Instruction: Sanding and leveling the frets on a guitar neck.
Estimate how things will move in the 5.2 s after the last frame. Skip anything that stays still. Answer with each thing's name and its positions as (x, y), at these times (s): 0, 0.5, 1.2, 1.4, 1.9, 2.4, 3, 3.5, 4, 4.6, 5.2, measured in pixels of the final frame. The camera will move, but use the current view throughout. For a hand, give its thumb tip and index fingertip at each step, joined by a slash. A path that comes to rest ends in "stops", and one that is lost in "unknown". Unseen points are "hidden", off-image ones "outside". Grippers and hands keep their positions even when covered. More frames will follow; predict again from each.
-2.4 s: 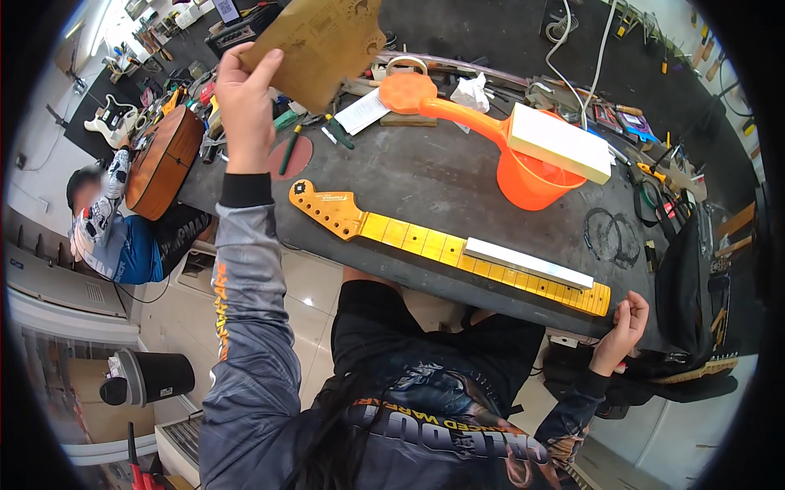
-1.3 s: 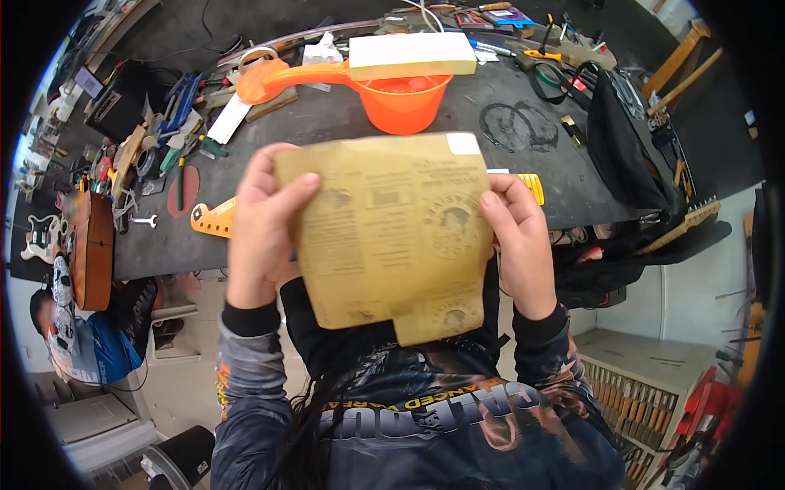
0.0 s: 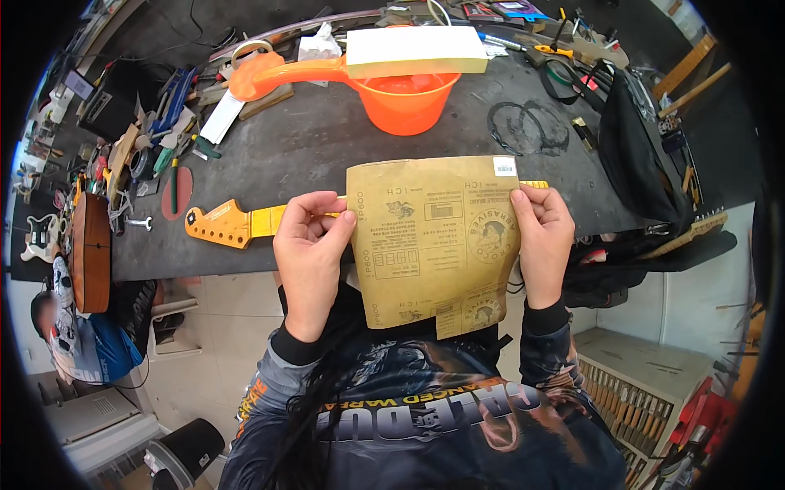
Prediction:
sandpaper sheet with tan printed back: (434, 243) (432, 238) (437, 240) (437, 237) (437, 239) (423, 244) (382, 291) (389, 294) (390, 281) (441, 250) (426, 259)
yellow maple guitar neck: (260, 223) (260, 223) (260, 223) (260, 223) (260, 223) (260, 223) (260, 223) (260, 223) (260, 223) (342, 212) (370, 203)
left hand: (347, 212)/(335, 196) (347, 208)/(336, 196) (352, 204)/(344, 204) (353, 203)/(344, 203) (350, 204)/(343, 201) (312, 225)/(302, 203) (288, 269)/(279, 251) (306, 298)/(298, 281) (320, 295)/(314, 284) (338, 238)/(321, 183) (332, 224)/(323, 186)
right hand: (517, 191)/(515, 188) (517, 189)/(515, 188) (520, 188)/(517, 188) (522, 188)/(519, 188) (521, 183)/(518, 186) (511, 216)/(525, 168) (476, 226)/(478, 210) (470, 256)/(470, 195) (454, 276)/(455, 260) (496, 258)/(490, 227) (484, 260)/(477, 227)

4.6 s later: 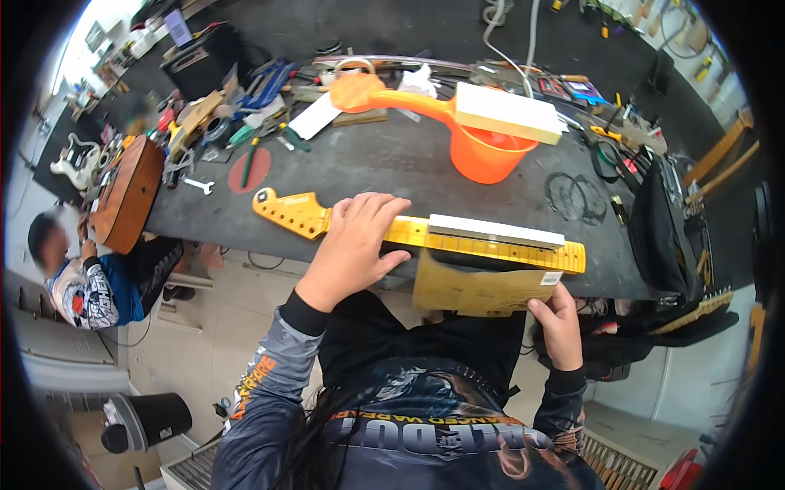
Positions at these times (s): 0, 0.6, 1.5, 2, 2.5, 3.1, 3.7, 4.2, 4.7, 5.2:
sandpaper sheet with tan printed back: (483, 288) (472, 292) (465, 284) (445, 288) (460, 294) (453, 289) (455, 287) (471, 276) (495, 260) (477, 232)
yellow maple guitar neck: (417, 233) (436, 232) (417, 197) (389, 190) stops
small steel cutter blade: (408, 115) (408, 115) (408, 115) (408, 115) hidden hidden hidden (351, 149) (303, 214) (463, 295)
left hand: (401, 256)/(404, 203) (395, 244)/(399, 207) (401, 217)/(401, 173) (352, 225)/(351, 200) (404, 121)/(415, 114) (397, 119)/(403, 113) (383, 140)/(391, 132) (342, 163)/(339, 157) (290, 207)/(302, 193) (448, 300)/(463, 284)
right hand: (529, 303)/(528, 276) (520, 302)/(519, 273) (513, 285)/(506, 258) (496, 271)/(492, 258) (507, 290)/(512, 283) (503, 289)/(523, 265) (506, 296)/(514, 266) (515, 284)/(510, 230) (559, 266)/(570, 227) (531, 240)/(535, 208)

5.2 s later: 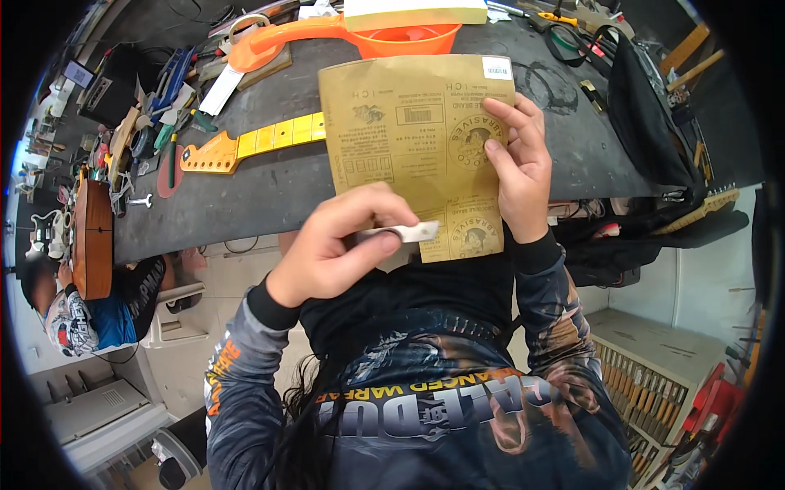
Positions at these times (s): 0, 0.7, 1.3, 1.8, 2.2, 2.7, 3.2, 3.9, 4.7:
sandpaper sheet with tan printed back: (417, 149) (412, 155) (413, 151) (414, 152) (417, 154) (415, 155) (412, 146) (418, 118) (412, 116)
small steel cutter blade: (405, 233) (404, 214) (406, 213) (403, 215) (402, 217) (404, 217) (411, 217) (427, 199) (437, 148)
left hand: (390, 243)/(403, 218) (404, 217)/(414, 201) (412, 217)/(424, 200) (414, 218)/(425, 204) (414, 220)/(425, 206) (414, 220)/(424, 205) (415, 223)/(429, 205) (405, 215)/(425, 199) (419, 168)/(423, 154)

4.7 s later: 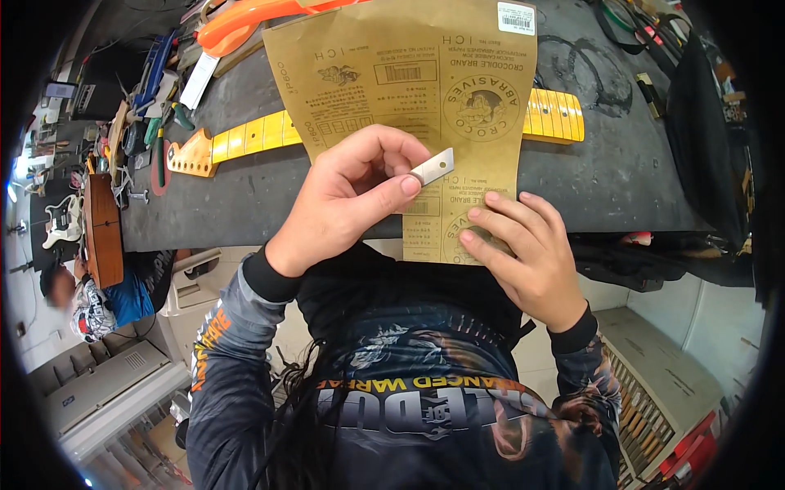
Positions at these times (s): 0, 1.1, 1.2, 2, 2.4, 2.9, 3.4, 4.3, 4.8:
sandpaper sheet with tan printed back: (411, 104) (412, 126) (412, 127) (410, 131) (410, 131) (410, 129) (410, 130) (412, 138) (413, 143)
left hand: (413, 180)/(421, 158) (464, 227)/(501, 217) (463, 228)/(501, 217) (467, 240)/(505, 218) (461, 243)/(503, 220) (446, 242)/(487, 218) (426, 238)/(465, 216) (385, 233)/(423, 214) (370, 230)/(403, 216)
right hand: (485, 258)/(468, 239) (507, 245)/(510, 238) (508, 245)/(510, 238) (509, 246)/(510, 238) (509, 246)/(509, 236) (511, 245)/(512, 238) (514, 246)/(517, 243) (520, 243)/(518, 237) (522, 243)/(517, 235)

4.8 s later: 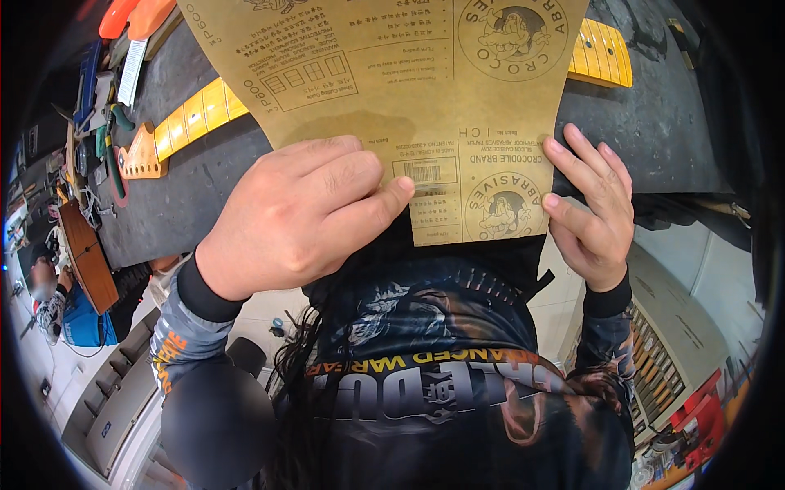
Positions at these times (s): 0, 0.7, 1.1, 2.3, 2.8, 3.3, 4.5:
sandpaper sheet with tan printed back: (402, 83) (404, 88) (404, 84) hidden (361, 460) (369, 248) (402, 248)
left hand: (362, 204)/(403, 184) (351, 204)/(382, 187) (354, 205)/(379, 186) unknown

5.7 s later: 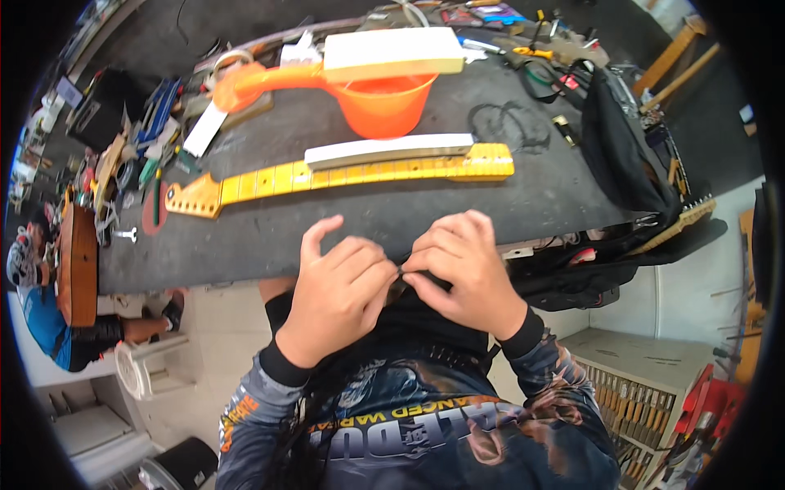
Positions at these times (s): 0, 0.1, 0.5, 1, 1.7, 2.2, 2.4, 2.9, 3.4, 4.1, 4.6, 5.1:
sandpaper sheet with tan printed back: (400, 279) (406, 280) (415, 287) (425, 276) (401, 269) (398, 249) (379, 246) (397, 286) (408, 268) (401, 290) (420, 297) (423, 286)
left hand: (388, 276)/(388, 274) (389, 278)/(390, 277) (405, 281)/(409, 278) (409, 284)/(411, 282) (365, 270)/(361, 259) (356, 271)/(348, 256) (354, 262)/(331, 217) (363, 270)/(345, 245) (373, 255)/(358, 221) (356, 259)/(365, 242) (401, 289)/(400, 271) (396, 282)/(393, 275)
right hand: (414, 276)/(417, 270) (419, 280)/(423, 272) (426, 282)/(435, 276) (434, 288)/(448, 283) (434, 281)/(445, 272) (423, 265)/(418, 220) (417, 263)/(413, 209) (442, 248)/(441, 221) (430, 246)/(435, 206) (441, 263)/(417, 259) (437, 298)/(428, 298) (418, 288)/(421, 270)

